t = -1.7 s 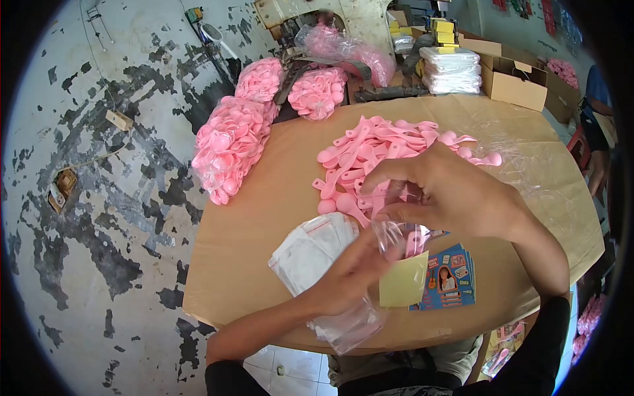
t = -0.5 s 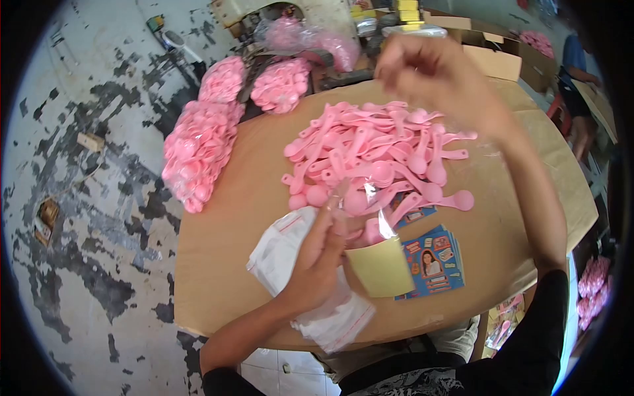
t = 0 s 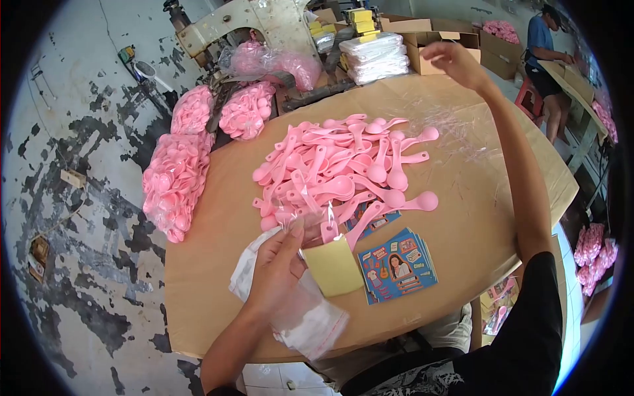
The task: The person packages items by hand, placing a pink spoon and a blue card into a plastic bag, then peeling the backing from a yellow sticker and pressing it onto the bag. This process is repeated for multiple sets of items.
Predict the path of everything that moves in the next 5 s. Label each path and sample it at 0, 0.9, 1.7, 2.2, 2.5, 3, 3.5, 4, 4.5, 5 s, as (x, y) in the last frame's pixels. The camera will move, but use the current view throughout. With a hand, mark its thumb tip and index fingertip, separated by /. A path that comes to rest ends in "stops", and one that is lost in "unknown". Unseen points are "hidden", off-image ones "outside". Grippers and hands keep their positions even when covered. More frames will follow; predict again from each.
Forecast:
clear bag packed with spoon and yellow-backed card: (327, 245) (329, 255) (333, 256) (331, 261) (327, 254) hidden hidden hidden hidden hidden
clear plastic bag: hidden hidden hidden hidden hidden (288, 306) (295, 309) (303, 276) (283, 195) (266, 206)
blue printed card with yellow back: (395, 267) (395, 267) (395, 267) (395, 267) (395, 267) (395, 267) (395, 267) (395, 267) (395, 267) (388, 254)
left hand: (296, 225)/(318, 213) (302, 233)/(323, 215) (306, 237)/(318, 218) (293, 248)/(312, 245) (318, 254)/(305, 245) (241, 247)/(244, 240) (255, 330)/(272, 316) (256, 313)/(281, 284) (296, 205)/(319, 191) (278, 213)/(291, 206)
right hand: (432, 66)/(423, 58) (338, 236)/(332, 232) (350, 225)/(328, 221) (364, 223)/(346, 234) (352, 208)/(344, 203) (483, 269)/(463, 245) (298, 304)/(311, 293) (290, 260)/(287, 260) (384, 246)/(386, 232) (389, 234)/(391, 227)

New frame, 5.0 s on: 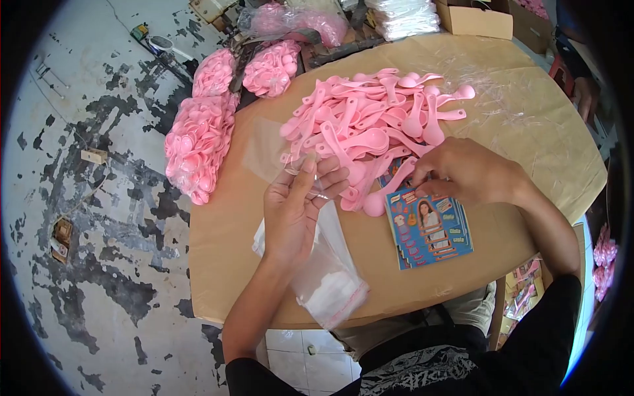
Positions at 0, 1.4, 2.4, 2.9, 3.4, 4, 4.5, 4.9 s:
clear plastic bag: (292, 158) (281, 174) (348, 182) (375, 192) (345, 218) (325, 202) stops
blue printed card with yellow back: (424, 216) (378, 165) (373, 184) (356, 191) (309, 229) (298, 210) stops
pink plastic spoon: hidden hidden hidden hidden hidden (432, 155) (434, 139) (425, 152)
left hand: (305, 164)/(320, 157) (321, 167)/(318, 158) (345, 179)/(343, 162) (336, 188)/(341, 148) (372, 246)/(345, 185) (345, 206)/(323, 166) (343, 209)/(336, 174) (337, 205)/(331, 174)
right hand: (426, 193)/(428, 185) (400, 169)/(393, 165) (389, 198)/(377, 191) (386, 205)/(371, 190) (408, 211)/(412, 194) (436, 165)/(427, 141) (428, 141)/(422, 128) (422, 145)/(420, 134)

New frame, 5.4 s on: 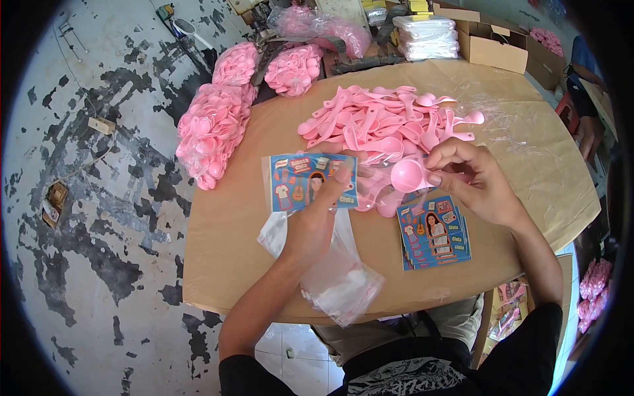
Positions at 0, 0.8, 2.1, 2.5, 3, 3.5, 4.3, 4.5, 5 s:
clear plastic bag: (342, 182) (344, 187) (344, 186) (343, 183) (344, 183) (345, 185) (352, 196) (359, 201) (326, 175)
blue printed card with yellow back: (313, 182) (318, 188) (316, 188) (314, 187) (314, 186) (316, 186) (330, 197) (338, 200) (299, 180)
pink plastic spoon: (428, 177) (423, 179) (425, 179) (427, 173) (427, 179) (424, 172) (421, 182) (420, 184) (442, 158)
left hand: (344, 172)/(340, 150) (363, 181)/(355, 148) (359, 181)/(350, 152) (360, 177)/(356, 145) (349, 171)/(355, 139) (350, 175)/(352, 150) (371, 188)/(381, 163) (384, 201)/(394, 176) (316, 162)/(331, 139)
right hand: (433, 180)/(428, 165) (429, 181)/(425, 171) (433, 182)/(428, 174) (435, 175)/(430, 168) (438, 181)/(435, 175) (433, 175)/(422, 168) (427, 200)/(412, 180) (433, 195)/(415, 183) (444, 165)/(434, 152)

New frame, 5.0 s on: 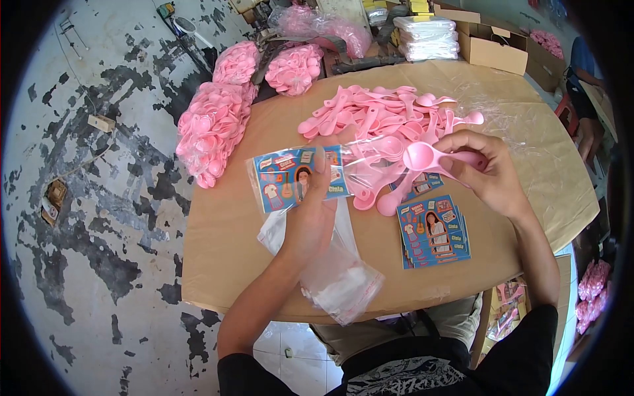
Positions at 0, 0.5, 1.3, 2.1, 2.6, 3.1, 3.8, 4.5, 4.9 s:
clear plastic bag: (327, 173) (354, 191) (387, 142) (368, 186) (388, 202) (384, 213) (381, 213) (381, 220) (376, 208)
blue printed card with yellow back: (300, 177) (328, 192) (367, 156) (374, 199) (391, 233) (389, 237) (384, 243) (384, 243) (379, 236)
pink plastic spoon: (442, 157) (414, 196) (415, 137) (359, 192) (373, 203) (369, 206) (370, 211) (370, 210) (363, 203)
left hand: (317, 159)/(332, 138) (360, 187)/(377, 152) (384, 196)/(336, 136) (387, 210)/(373, 156) (364, 179)/(375, 154) (346, 175)/(351, 154) (354, 179)/(363, 160) (355, 183)/(360, 159) (347, 172)/(352, 149)
right hand: (445, 163)/(435, 151) (426, 199)/(409, 179) (420, 89)/(413, 83) (370, 109)/(351, 81) (378, 145)/(366, 135) (375, 157)/(372, 141) (421, 91)/(417, 85) (375, 166)/(375, 157) (386, 118)/(377, 108)

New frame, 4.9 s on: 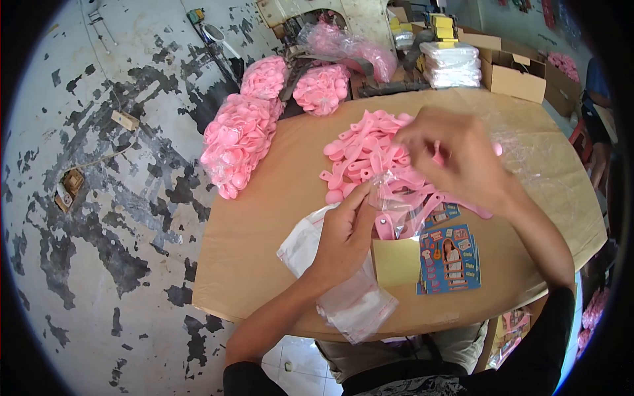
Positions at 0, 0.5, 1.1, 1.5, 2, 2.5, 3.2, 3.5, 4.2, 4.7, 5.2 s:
clear plastic bag: (397, 236) (399, 242) (395, 234) (392, 221) (415, 248) (421, 250) (433, 250) (435, 249) (422, 255) stops
blue printed card with yellow back: (397, 262) (399, 266) (396, 260) (396, 243) (414, 261) (421, 262) (438, 260) (439, 257) (423, 263) stops
pink plastic spoon: (385, 230) (388, 233) (384, 230) (382, 211) (409, 235) (415, 232) (416, 230) (417, 225) (413, 231) (414, 234) (416, 228)
left hand: (373, 200)/(379, 178) (376, 208)/(381, 191) (370, 201)/(377, 178) (374, 190)/(376, 178) (406, 216)/(417, 203) (406, 219)/(415, 200) (408, 222)/(419, 204) (415, 224)/(423, 208) (412, 234)/(420, 220) (403, 234)/(419, 229) (407, 225)/(415, 213)
right hand: (415, 153)/(407, 143) (395, 202)/(396, 185) (444, 142)/(456, 135) (521, 141)/(518, 135) (436, 242)/(427, 229) (433, 241)/(422, 220) (445, 218)/(428, 203) (449, 217)/(430, 206) (446, 234)/(429, 231) (454, 230)/(442, 234) (456, 224)/(449, 229)

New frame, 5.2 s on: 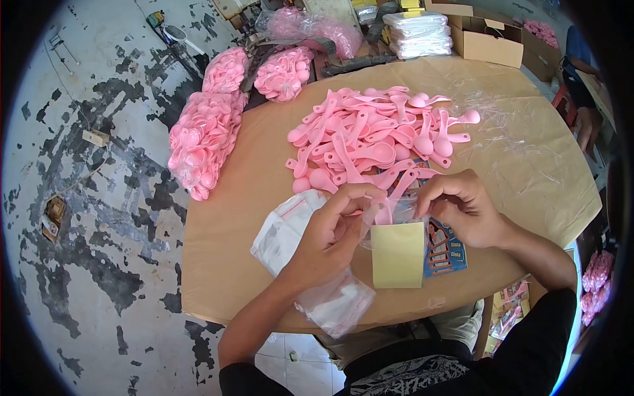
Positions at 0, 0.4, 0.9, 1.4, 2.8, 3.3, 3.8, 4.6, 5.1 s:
clear plastic bag: (397, 245) (388, 246) (388, 248) (444, 250) hidden hidden hidden hidden hidden
blue printed card with yellow back: (398, 255) (387, 255) (388, 258) (446, 262) hidden hidden hidden hidden hidden
pink plastic spoon: (383, 214) (377, 214) (379, 212) (427, 218) hidden hidden hidden hidden hidden
clear plastic bag: hidden hidden hidden (313, 290) (369, 296) (313, 187) (284, 191) (289, 191) (318, 225)
blue printed card with yellow back: (442, 243) (442, 243) (442, 243) (442, 243) hidden (425, 233) (407, 209) (372, 217) (333, 223)
left hand: (372, 212)/(381, 198) (361, 217)/(382, 207) (375, 226)/(384, 215) (360, 260)/(358, 209) (342, 284)/(348, 233) (318, 182)/(333, 172) (327, 192)/(325, 176) (337, 193)/(334, 178) (386, 225)/(366, 175)
right hand: (430, 205)/(422, 212) (432, 208)/(423, 213) (433, 209)/(426, 215) (466, 240)/(460, 223) (359, 271)/(369, 268) (430, 216)/(433, 207) (419, 183)/(415, 178) (393, 213)/(386, 203) (373, 226)/(361, 214)

